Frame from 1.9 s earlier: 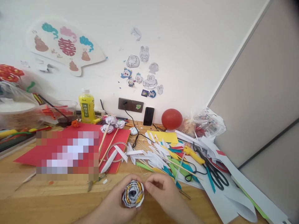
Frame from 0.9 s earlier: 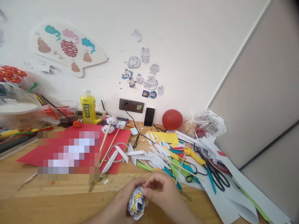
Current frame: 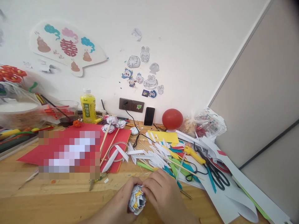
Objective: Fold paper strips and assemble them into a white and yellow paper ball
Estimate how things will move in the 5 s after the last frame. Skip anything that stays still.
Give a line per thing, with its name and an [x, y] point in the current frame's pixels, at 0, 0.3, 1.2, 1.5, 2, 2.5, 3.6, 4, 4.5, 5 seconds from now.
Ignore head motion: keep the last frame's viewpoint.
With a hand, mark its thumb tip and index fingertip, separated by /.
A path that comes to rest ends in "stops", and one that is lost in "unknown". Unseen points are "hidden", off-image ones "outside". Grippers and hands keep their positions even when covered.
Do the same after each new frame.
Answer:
left hand: [135, 206]/[143, 189] [137, 205]/[143, 189] [134, 206]/[144, 192] [135, 206]/[145, 196] [136, 203]/[147, 192] [134, 208]/[144, 190] [135, 206]/[145, 193] [137, 209]/[149, 188] [135, 207]/[145, 188] [135, 208]/[144, 189]

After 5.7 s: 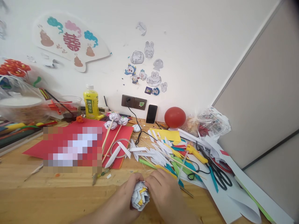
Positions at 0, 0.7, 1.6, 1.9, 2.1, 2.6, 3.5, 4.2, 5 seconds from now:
left hand: [136, 204]/[146, 186] [137, 206]/[148, 187] [140, 209]/[145, 186] [136, 218]/[145, 190] [137, 219]/[144, 193] [139, 203]/[148, 181] [134, 201]/[144, 185] stops
right hand: [148, 179]/[148, 189] [147, 182]/[148, 186] [145, 187]/[147, 186] [145, 187]/[148, 188] [145, 191]/[147, 188] [148, 178]/[146, 184] stops

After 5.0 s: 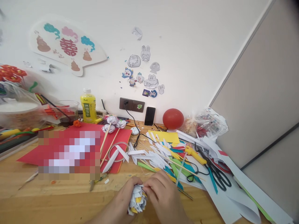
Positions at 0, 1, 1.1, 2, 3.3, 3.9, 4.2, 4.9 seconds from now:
left hand: [132, 206]/[144, 188] [132, 206]/[143, 190] [132, 207]/[143, 190] [133, 208]/[143, 190] [136, 211]/[142, 196] [133, 212]/[141, 191] [133, 212]/[141, 191] [133, 211]/[142, 189]
right hand: [146, 184]/[146, 192] [145, 183]/[146, 189] [146, 182]/[146, 191] [147, 182]/[145, 191] [142, 189]/[143, 195] [147, 187]/[144, 193] [146, 186]/[144, 194] [146, 184]/[144, 191]

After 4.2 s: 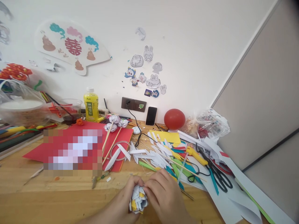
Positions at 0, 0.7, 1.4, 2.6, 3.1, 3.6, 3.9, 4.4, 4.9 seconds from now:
left hand: [134, 210]/[143, 190] [134, 209]/[143, 188] [134, 209]/[143, 188] [132, 211]/[144, 179] [133, 209]/[144, 177] [134, 208]/[144, 181] [134, 210]/[146, 188] [134, 209]/[146, 189] [135, 208]/[147, 184]
right hand: [148, 185]/[145, 192] [148, 183]/[145, 190] [147, 182]/[147, 192] [149, 184]/[149, 193] [148, 183]/[144, 187] [148, 184]/[147, 189] [147, 182]/[148, 188] [147, 184]/[144, 186] [148, 183]/[145, 185]

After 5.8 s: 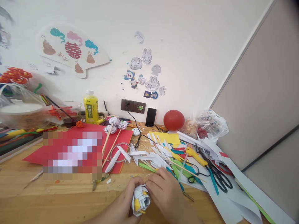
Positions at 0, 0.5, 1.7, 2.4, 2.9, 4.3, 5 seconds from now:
white and yellow paper ball: [140, 200] [138, 192] [140, 203] [140, 202] [140, 200] stops
left hand: [137, 210]/[146, 188] [137, 201]/[142, 180] [139, 210]/[146, 194] [137, 211]/[147, 194] [139, 209]/[146, 191] [140, 209]/[148, 191] [138, 209]/[146, 187]
right hand: [149, 183]/[147, 190] [151, 185]/[149, 192] [145, 192]/[144, 194] [148, 188]/[148, 194] [149, 187]/[146, 191] stops

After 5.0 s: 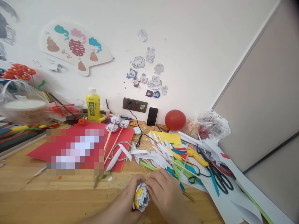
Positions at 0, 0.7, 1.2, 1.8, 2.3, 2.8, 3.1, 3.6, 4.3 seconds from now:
white and yellow paper ball: [141, 197] [141, 197] [141, 199] [141, 189] [138, 192] stops
left hand: [139, 207]/[147, 185] [138, 207]/[146, 186] [136, 209]/[146, 185] [138, 200]/[145, 175] [137, 197]/[145, 180] [136, 198]/[144, 179] [135, 197]/[143, 180] stops

